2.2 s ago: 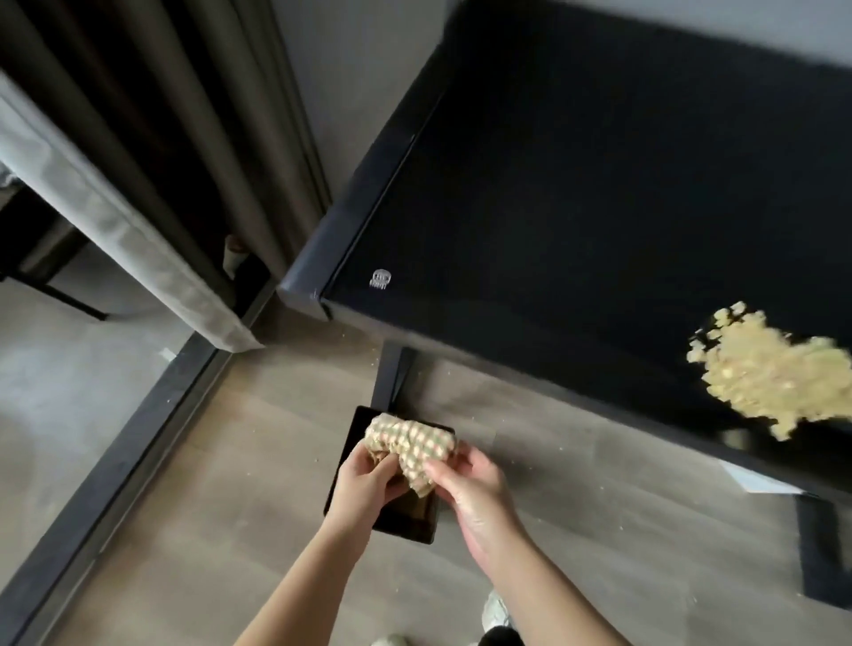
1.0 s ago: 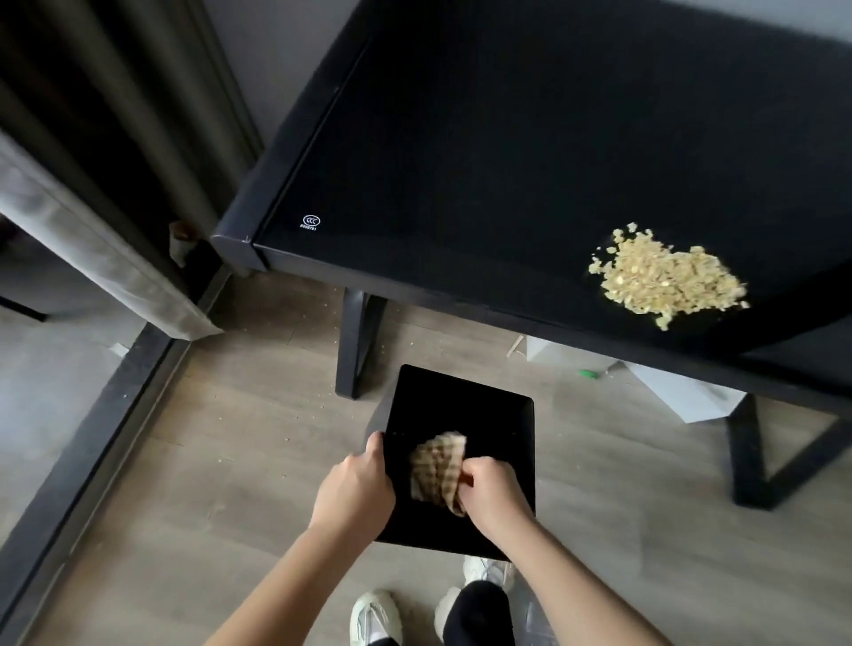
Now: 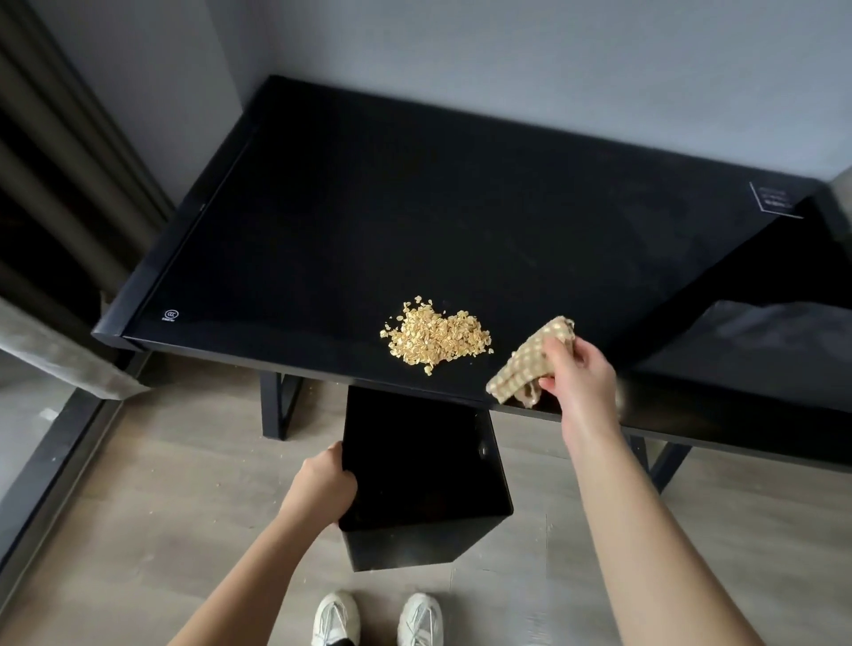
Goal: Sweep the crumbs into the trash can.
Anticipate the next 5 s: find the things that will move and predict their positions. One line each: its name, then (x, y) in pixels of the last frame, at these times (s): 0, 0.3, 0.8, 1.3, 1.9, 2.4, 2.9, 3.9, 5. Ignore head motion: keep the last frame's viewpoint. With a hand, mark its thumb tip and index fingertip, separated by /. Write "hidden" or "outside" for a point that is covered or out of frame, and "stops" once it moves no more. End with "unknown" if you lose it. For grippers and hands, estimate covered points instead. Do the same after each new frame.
checkered yellow rag: (531, 362) (510, 333) (474, 306) (412, 364) (411, 418) (467, 312) (398, 295) (467, 376) (285, 318)
black square trash can: (423, 469) (412, 461) (406, 452) (403, 458) (392, 455) (371, 433) (361, 422) (374, 443) (213, 402)
pile of yellow crumbs: (434, 336) (434, 336) (432, 336) (404, 381) (395, 340) (395, 340) (390, 349) hidden hidden
left hand: (335, 471)/(352, 454) (329, 452)/(344, 432) (325, 440)/(343, 425) (327, 436)/(347, 419) (315, 437)/(335, 418) (298, 419)/(320, 403) (295, 417)/(321, 402) (308, 433)/(328, 419) (204, 418)/(236, 400)
right hand: (549, 337)/(551, 334) (503, 351)/(531, 329) (502, 328)/(491, 307) (456, 374)/(424, 363) (443, 429)/(419, 405) (492, 332)/(490, 314) (438, 307)/(411, 297) (515, 397)/(485, 372) (301, 352)/(301, 319)

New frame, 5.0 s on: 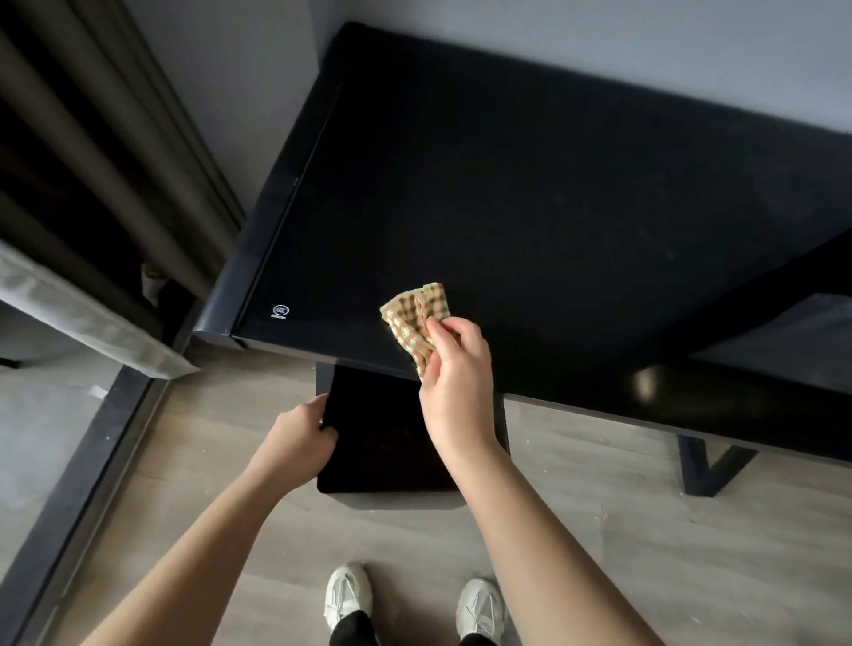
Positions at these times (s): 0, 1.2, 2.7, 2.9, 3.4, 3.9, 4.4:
checkered yellow rag: (414, 318) (358, 465) (333, 458) (338, 461) (337, 473) (328, 437) (211, 308)
black square trash can: (397, 437) (370, 448) (346, 459) stops
left hand: (319, 427)/(347, 406) (286, 461)/(311, 431) (295, 473)/(293, 453) (300, 471)/(302, 450) (338, 487)/(336, 434) (308, 420)/(327, 401) (186, 319)/(198, 296)
right hand: (433, 357)/(432, 319) (378, 453)/(368, 447) (352, 457)/(347, 459) (355, 453)/(349, 451) (339, 447)/(325, 449) (328, 473)/(315, 388) (255, 317)/(217, 272)

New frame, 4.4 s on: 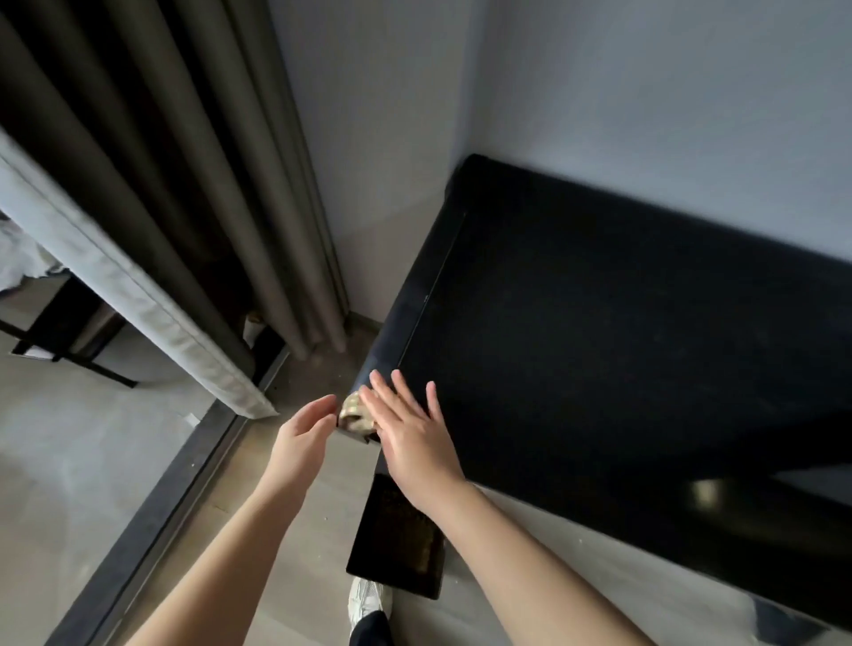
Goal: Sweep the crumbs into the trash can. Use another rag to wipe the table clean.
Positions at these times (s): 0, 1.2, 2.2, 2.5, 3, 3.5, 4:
checkered yellow rag: (355, 414) (664, 552) outside outside outside outside outside
left hand: (333, 419)/(341, 397) (457, 437)/(480, 423) outside outside outside outside outside
right hand: (387, 425)/(364, 383) (688, 546)/(687, 509) outside outside outside outside outside

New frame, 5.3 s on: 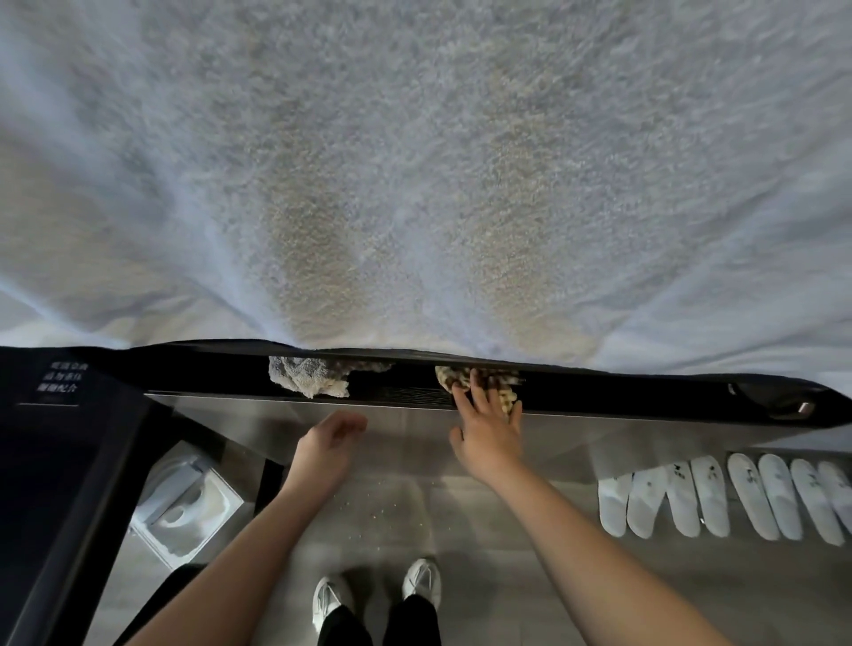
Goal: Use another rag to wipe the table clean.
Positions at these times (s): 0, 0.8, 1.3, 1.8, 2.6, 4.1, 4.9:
grey textured rag: (317, 374) (333, 382) (278, 442) outside outside outside outside
left hand: (359, 430)/(369, 423) (311, 405)/(312, 396) (230, 467)/(228, 443) (182, 633)/(169, 645) outside outside outside
right hand: (454, 421)/(456, 379) (365, 456)/(362, 414) (327, 483)/(308, 481) (347, 586)/(318, 572) outside outside outside

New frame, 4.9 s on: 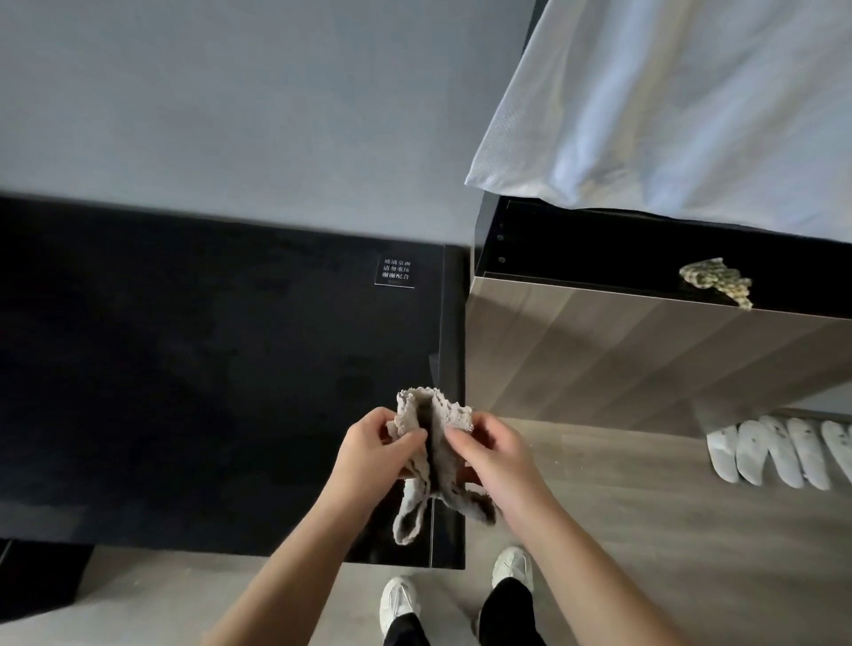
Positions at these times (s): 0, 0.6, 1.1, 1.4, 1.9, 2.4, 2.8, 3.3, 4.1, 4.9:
grey textured rag: (431, 456) (446, 469) (482, 478) (442, 449) (408, 318) (426, 304) (434, 262) (371, 256) (417, 293) (447, 320)
left hand: (419, 434)/(411, 438) (411, 420)/(454, 441) (462, 437)/(465, 441) (438, 443)/(427, 424) (372, 319)/(353, 289) (356, 306)/(341, 275) (356, 312)/(342, 288) (349, 308)/(321, 280) (334, 334)/(314, 280) (349, 369)/(342, 307)
right hand: (444, 429)/(443, 429) (458, 440)/(451, 438) (501, 416)/(468, 424) (466, 422)/(464, 418) (404, 314)/(420, 277) (404, 306)/(407, 289) (409, 256)/(421, 238) (349, 260)/(347, 239) (393, 294)/(402, 272) (429, 328)/(447, 308)

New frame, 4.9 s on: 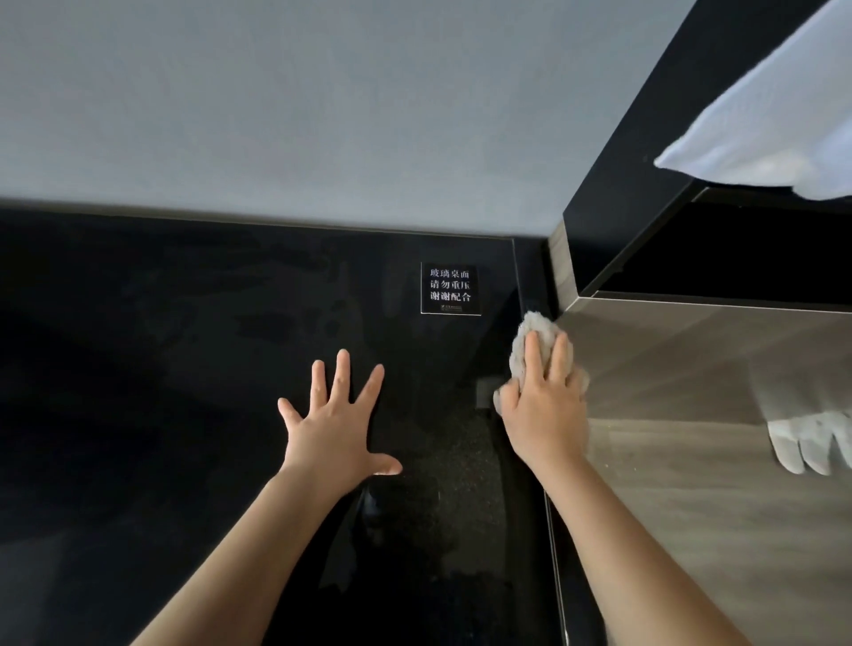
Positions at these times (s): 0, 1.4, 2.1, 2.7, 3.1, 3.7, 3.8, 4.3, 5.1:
grey textured rag: (539, 366) (572, 550) outside (534, 542) (517, 392) (506, 393) (500, 367) (480, 355) (457, 398)
left hand: (402, 465)/(378, 359) outside/(401, 534) outside/(400, 537) (407, 580)/(380, 464) (406, 566)/(382, 453) (395, 541)/(367, 439) (377, 521)/(345, 419) (365, 520)/(342, 412) (371, 462)/(352, 363)
right hand: (516, 383)/(533, 344) (552, 570)/(566, 505) outside/(500, 594) (491, 564)/(487, 494) (479, 403)/(475, 354) (468, 400)/(463, 351) (463, 367)/(461, 323) (443, 365)/(437, 317) (415, 411)/(420, 355)

